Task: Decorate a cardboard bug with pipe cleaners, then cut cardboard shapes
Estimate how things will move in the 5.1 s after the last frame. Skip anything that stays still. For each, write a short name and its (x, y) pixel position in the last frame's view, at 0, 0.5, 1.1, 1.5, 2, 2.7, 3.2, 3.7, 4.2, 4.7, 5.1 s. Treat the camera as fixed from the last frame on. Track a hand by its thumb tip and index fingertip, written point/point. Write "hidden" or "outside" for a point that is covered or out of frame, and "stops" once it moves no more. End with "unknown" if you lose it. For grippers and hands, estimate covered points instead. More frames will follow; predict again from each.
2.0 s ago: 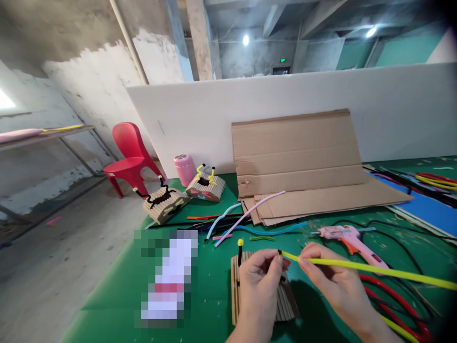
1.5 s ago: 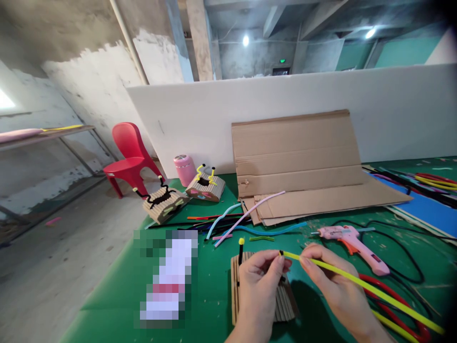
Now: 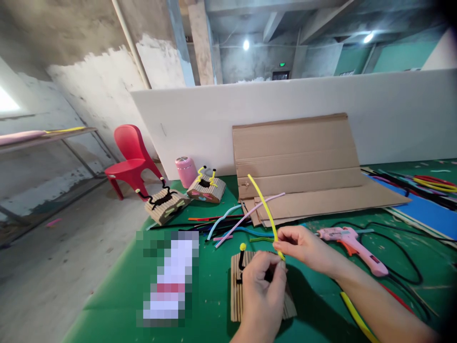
yellow pipe cleaner: (268, 210) (320, 207) (262, 206) (311, 212) (361, 246) (292, 218) (368, 259) (297, 199) (283, 212) (329, 225) (320, 228)
left hand: (281, 263)/(288, 276) (281, 260)/(286, 269) (283, 265)/(289, 278) (282, 261)/(287, 270) (282, 261)/(286, 270) (282, 261)/(287, 271) (281, 258)/(285, 269) (280, 263)/(286, 278) (280, 261)/(287, 271) (280, 258)/(285, 269) (278, 256)/(283, 267)
right hand: (274, 245)/(285, 253) (291, 257)/(297, 270) (271, 245)/(281, 253) (285, 249)/(289, 256) (290, 261)/(290, 274) (278, 245)/(283, 252) (293, 260)/(292, 270) (272, 251)/(275, 259) (273, 247)/(278, 250) (286, 251)/(290, 262) (285, 249)/(289, 258)

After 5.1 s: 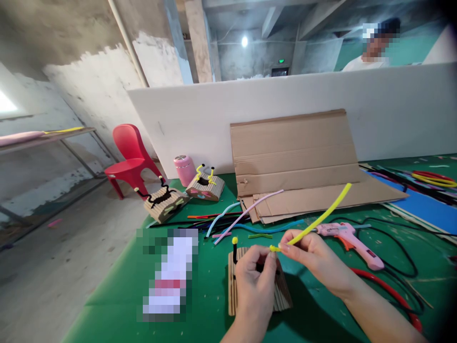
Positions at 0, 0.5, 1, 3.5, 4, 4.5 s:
yellow pipe cleaner: (316, 223) (302, 215) (314, 215) (302, 235) (296, 232) (305, 224)
scissors with red and yellow handles: (364, 286) (364, 286) (364, 286) hidden hidden (316, 260)
left hand: (274, 252)/(279, 262) (281, 254)/(281, 247) (275, 252)/(280, 253) (283, 254)/(287, 261) (281, 254)/(283, 259) (276, 258)/(281, 260)
right hand: (280, 244)/(285, 253) (277, 240)/(278, 246) (279, 239)/(284, 251) unknown

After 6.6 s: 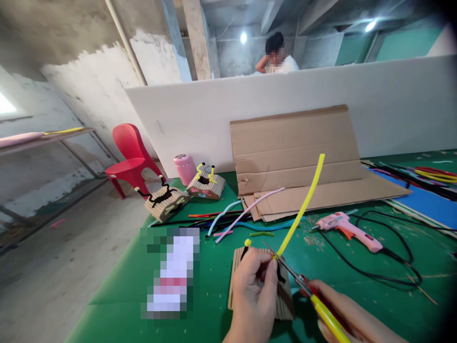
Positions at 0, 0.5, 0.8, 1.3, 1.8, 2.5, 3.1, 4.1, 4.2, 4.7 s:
corrugated cardboard bug with yellow-tipped antennae: (261, 284) (264, 287) (264, 286) (264, 286) (265, 284) (265, 285) (265, 284) (268, 291) (268, 290) (266, 271)
yellow pipe cleaner: (304, 207) (296, 210) (289, 213) (280, 217) stops
scissors with red and yellow handles: hidden hidden hidden (327, 269) (341, 276) stops
left hand: (273, 263)/(279, 271) (276, 267)/(281, 282) (275, 267)/(281, 280) (275, 263)/(281, 270) (283, 264)/(287, 265) (282, 263)/(291, 272) (283, 262)/(290, 271) (270, 284)/(275, 266) (249, 296)/(255, 276) (243, 305)/(239, 277)

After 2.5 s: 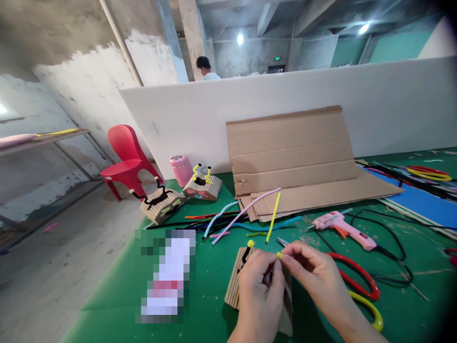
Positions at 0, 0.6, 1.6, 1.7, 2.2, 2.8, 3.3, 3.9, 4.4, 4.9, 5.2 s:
corrugated cardboard bug with yellow-tipped antennae: (260, 286) (260, 285) (262, 292) (263, 291) (262, 272) (262, 271) (262, 271) (262, 271) (258, 267) (260, 270) (261, 270)
left hand: (277, 264)/(286, 272) (278, 263)/(286, 272) (265, 285)/(270, 267) (244, 297)/(249, 278) (239, 307)/(235, 278) (234, 293)/(233, 263) (219, 261)/(226, 252) (226, 256)/(229, 252) (223, 260)/(228, 249) (228, 266)/(229, 239) (241, 291)/(234, 237)
right hand: (282, 255)/(282, 264) (284, 258)/(283, 262) (298, 263)/(292, 251) (301, 284)/(298, 261) (292, 293)/(281, 249) (310, 281)/(291, 249) (309, 265)/(296, 241) (304, 273)/(281, 236) (290, 301)/(275, 238) (289, 289)/(280, 232) (290, 288)/(281, 232)

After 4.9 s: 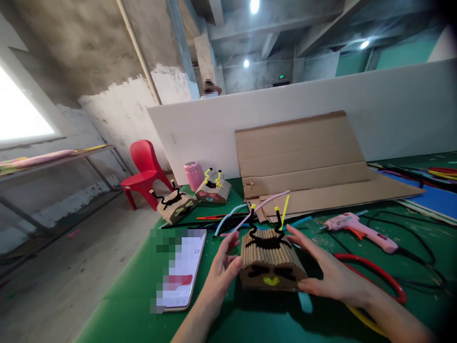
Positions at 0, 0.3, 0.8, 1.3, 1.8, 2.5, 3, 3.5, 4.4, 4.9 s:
corrugated cardboard bug with yellow-tipped antennae: (270, 261) (271, 262) (272, 262) (210, 206) stops
yellow pipe cleaner: (285, 211) (285, 211) (285, 211) (285, 211) (285, 211) (281, 218) (260, 250) (255, 232) (243, 233) (241, 234)
pale pink pipe cleaner: (256, 209) (256, 209) (256, 209) (256, 209) (256, 209) (254, 205) (249, 218) (250, 240) (248, 231) (250, 229)
left hand: (238, 255)/(238, 234) (251, 278)/(244, 233) (255, 279)/(242, 231) (202, 207)/(192, 195) (202, 212)/(190, 201) (251, 213)/(247, 207) (240, 227)/(241, 234) (243, 251)/(247, 249) (240, 242)/(242, 235) (238, 251)/(241, 243)
right hand: (300, 283)/(289, 228) (302, 282)/(290, 228) (304, 286)/(292, 230) (304, 257)/(299, 221) (301, 247)/(294, 228) (275, 215)/(277, 211) (261, 242)/(260, 228) (250, 210)/(252, 207) (274, 208)/(269, 209) unknown

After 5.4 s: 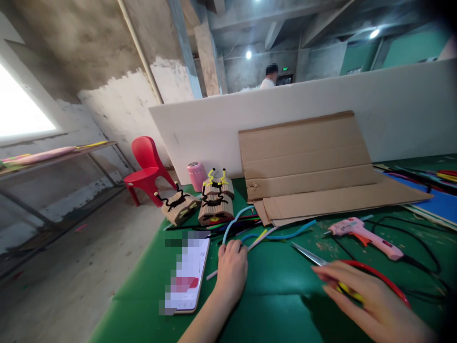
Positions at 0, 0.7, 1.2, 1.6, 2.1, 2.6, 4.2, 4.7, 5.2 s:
yellow pipe cleaner: (256, 241) (243, 226) (217, 231) (226, 230) (223, 237) stops
pale pink pipe cleaner: (252, 246) (253, 226) (256, 216) (256, 210) (263, 220) (272, 238) (253, 222) stops
light blue pipe cleaner: (233, 220) (240, 212) (242, 210) (228, 220) (232, 222) (231, 221) (239, 211) stops
large folded cardboard sheet: (308, 165) (308, 165) (308, 165) (308, 165) (307, 161) (307, 149) (307, 160) stops
small rectangular cardboard piece: hidden hidden hidden (278, 206) (278, 206) (278, 206) hidden hidden (281, 264)
left hand: (243, 254)/(249, 253) (238, 229)/(235, 222) (238, 220)/(235, 214) (247, 228)/(252, 211) (253, 226)/(252, 219) (257, 230)/(255, 227) unknown

